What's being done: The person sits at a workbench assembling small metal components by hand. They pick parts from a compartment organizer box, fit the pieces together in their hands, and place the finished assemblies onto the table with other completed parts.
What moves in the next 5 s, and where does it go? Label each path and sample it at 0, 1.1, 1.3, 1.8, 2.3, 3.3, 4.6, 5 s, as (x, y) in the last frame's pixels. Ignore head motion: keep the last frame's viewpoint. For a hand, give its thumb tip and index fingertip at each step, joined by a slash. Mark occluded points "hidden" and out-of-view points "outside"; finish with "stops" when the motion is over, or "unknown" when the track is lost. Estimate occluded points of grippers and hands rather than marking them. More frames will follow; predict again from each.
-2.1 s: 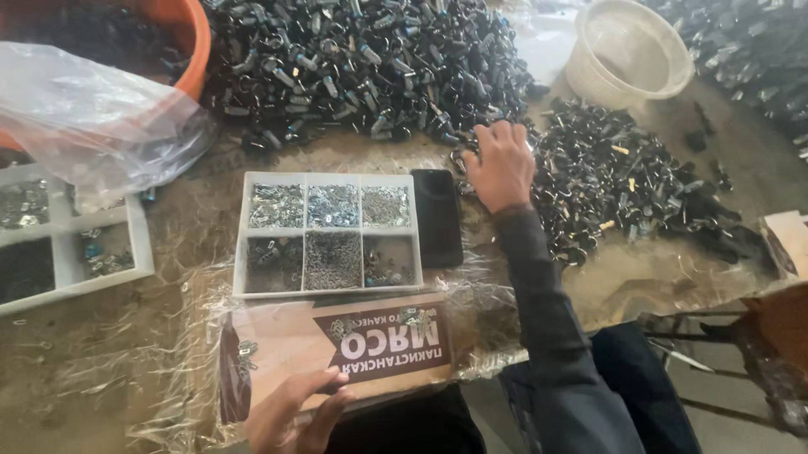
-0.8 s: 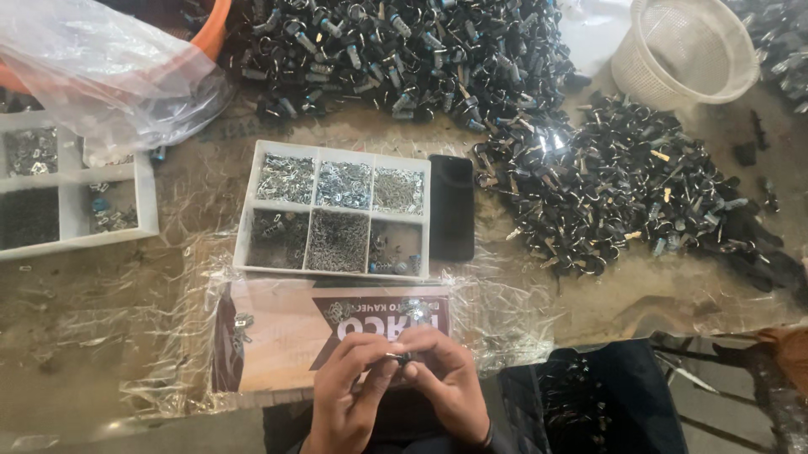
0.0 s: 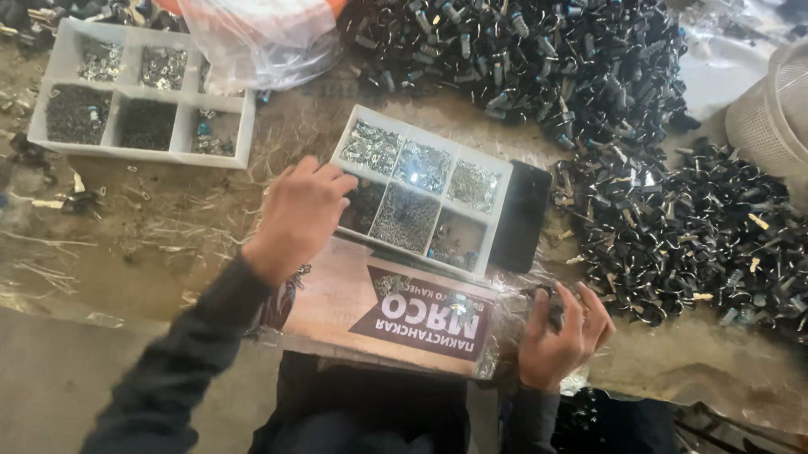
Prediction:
small metal lock cylinder with blue end: hidden (392, 240) (368, 228) (348, 189) (327, 150) (305, 149) (302, 152) (299, 153)
black-headed keys on a ring: (553, 309) (522, 279) stops
left hand: (346, 204)/(352, 189) (375, 247)/(380, 203) (352, 236)/(355, 189) (327, 204)/(325, 160) (331, 165)/(330, 121) (315, 158)/(310, 122) (317, 164)/(306, 126) (317, 166)/(306, 127)
right hand: (542, 294)/(557, 289) (394, 258)/(411, 254) (362, 244)/(388, 241) (335, 209)/(345, 205) (361, 145)/(359, 129) (335, 158)/(337, 155) (336, 150)/(338, 153) (337, 159)/(337, 156)

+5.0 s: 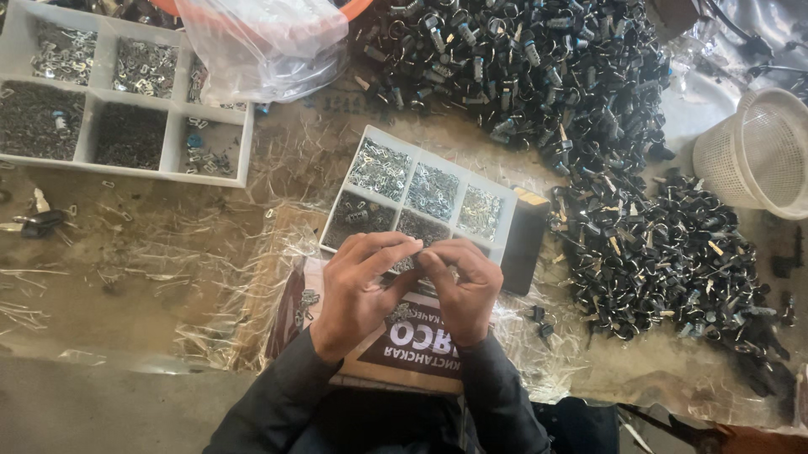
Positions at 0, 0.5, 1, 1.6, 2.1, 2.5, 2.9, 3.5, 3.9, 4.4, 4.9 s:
small metal lock cylinder with blue end: (404, 264) (400, 257) (404, 262) (403, 257) (406, 250) (412, 248) (417, 248) (410, 250) (396, 250) (397, 230) (394, 234)
left hand: (417, 273)/(417, 243) (410, 267)/(410, 235) (413, 272)/(412, 239) (415, 264)/(410, 235) (417, 257)/(415, 228) (423, 256)/(421, 227) (423, 256)/(426, 228) (421, 256)/(418, 225) (407, 256)/(407, 223) (410, 237)/(404, 203) (405, 242)/(397, 210)
right hand: (427, 257)/(426, 253) (426, 237)/(430, 228) (421, 243)/(422, 233) (429, 255)/(428, 253) (428, 246)/(429, 243) (437, 246)/(433, 248) (437, 249)/(434, 245) (434, 247)/(443, 223) (421, 236)/(430, 205) (425, 225)/(423, 225) (415, 232)/(414, 234)

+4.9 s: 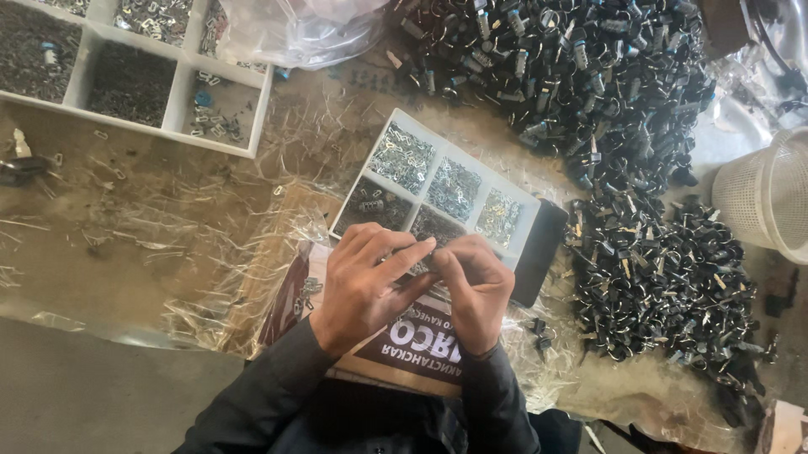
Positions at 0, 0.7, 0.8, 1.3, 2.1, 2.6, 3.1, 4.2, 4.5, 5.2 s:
small metal lock cylinder with blue end: (420, 265) (417, 263) (417, 263) (418, 267) (468, 331) (353, 433) outside outside outside outside
left hand: (431, 274)/(429, 240) (427, 273)/(430, 234) (427, 274)/(430, 237) (424, 278)/(428, 241) (467, 344)/(473, 306) (369, 453)/(346, 415) outside outside outside outside
right hand: (439, 258)/(437, 259) (449, 260)/(446, 256) (443, 265)/(440, 261) (437, 270)/(439, 261) (489, 343)/(483, 321) (404, 445)/(416, 432) outside/(318, 439) outside outside outside/(472, 427)

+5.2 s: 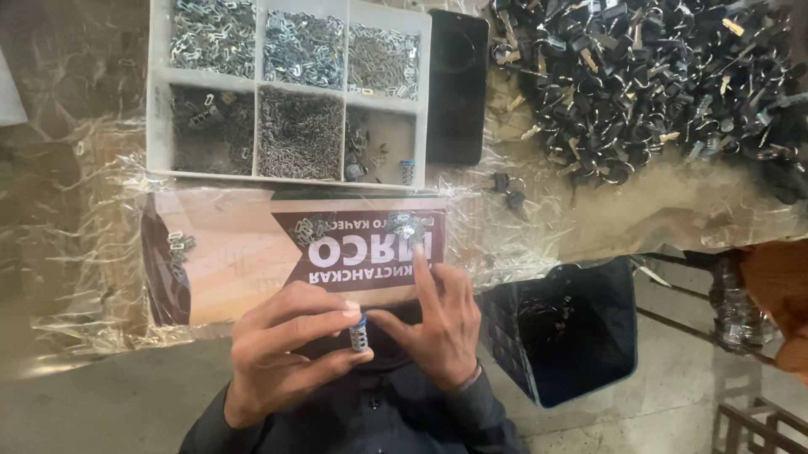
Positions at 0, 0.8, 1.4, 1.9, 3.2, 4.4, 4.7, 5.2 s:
small metal lock cylinder with blue end: (359, 333) (376, 350) (380, 337) (393, 338) (376, 340) (30, 376) (118, 345) (256, 341)
left hand: (364, 355)/(351, 313) (380, 371)/(371, 331) (386, 360)/(375, 319) (391, 357)/(389, 319) (369, 362)/(368, 322) (82, 387)/outside (150, 362)/(81, 329) (264, 364)/(236, 317)
right hand: (377, 312)/(420, 258) (422, 266)/(426, 257) (420, 322)/(419, 317) (409, 344)/(416, 340) (391, 329)/(419, 350) (175, 312)/(178, 253) (238, 337)/(228, 330) (303, 341)/(295, 334)

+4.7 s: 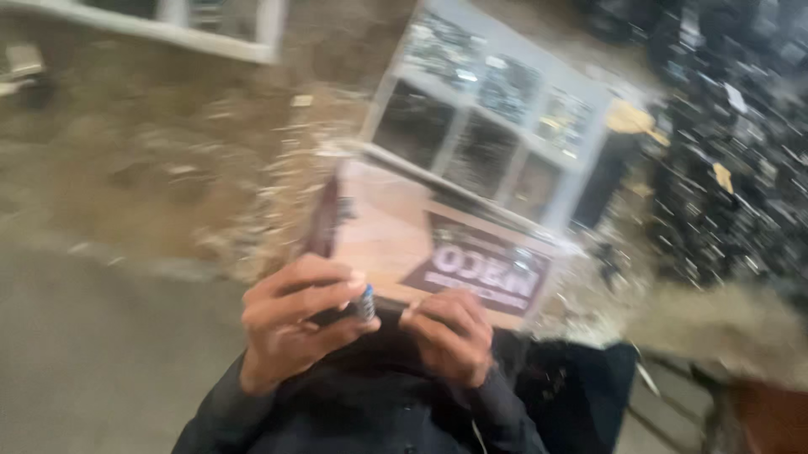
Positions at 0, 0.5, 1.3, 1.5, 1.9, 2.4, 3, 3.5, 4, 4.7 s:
small metal lock cylinder with blue end: (365, 303) (450, 336) (480, 334) (482, 337) (460, 330) (483, 336) (493, 348) (502, 331) (500, 330) (523, 350)
left hand: (373, 324)/(355, 283) (444, 356)/(449, 313) (469, 353)/(484, 317) (472, 351)/(486, 319) (455, 349)/(461, 312) (477, 353)/(487, 317) (479, 366)/(497, 332) (493, 351)/(509, 315) (492, 348)/(507, 311) (511, 366)/(529, 333)
right hand: (406, 323)/(411, 316) (463, 346)/(470, 340) (479, 340)/(490, 336) (475, 349)/(490, 331) (471, 276)/(498, 247) (490, 348)/(497, 338) (487, 358)/(498, 349) (508, 331)/(538, 318) (491, 328)/(554, 294) (523, 356)/(529, 348)

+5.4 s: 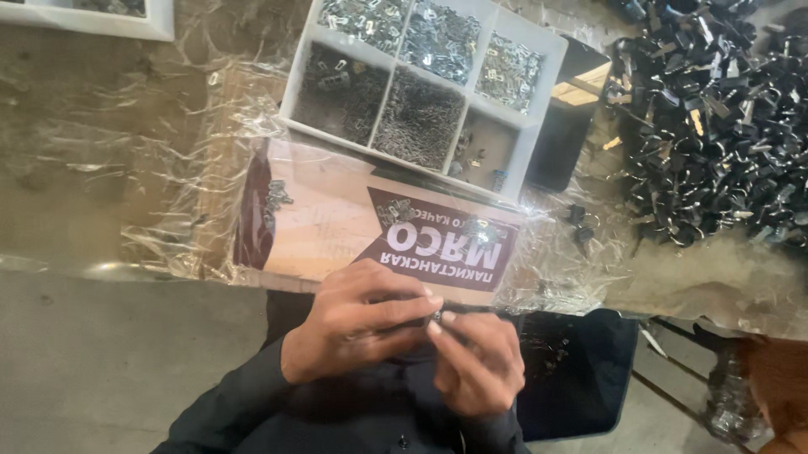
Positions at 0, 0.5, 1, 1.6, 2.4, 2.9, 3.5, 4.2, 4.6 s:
small metal lock cylinder with blue end: (433, 317) (256, 303) (204, 274) (298, 322) (369, 321) (438, 302) (482, 305) (439, 328) (402, 320)
black-headed keys on a ring: (579, 224) (579, 224) (579, 224) (579, 224) (579, 224) (579, 224) (503, 301) (448, 307) (436, 305)
left hand: (425, 336)/(435, 301) (274, 328)/(238, 286) (228, 299)/(179, 250) (310, 342)/(283, 302) (370, 339)/(362, 301) (420, 309)/(436, 294) (471, 314)/(484, 292) (422, 339)/(433, 322) (399, 338)/(393, 306)
right hand: (442, 333)/(440, 330) (293, 264)/(295, 223) (285, 260)/(294, 212) (354, 320)/(355, 316) (396, 322)/(398, 275) (567, 250)/(598, 234) (522, 317)/(533, 304) (447, 326)/(451, 313) (431, 327)/(440, 305)

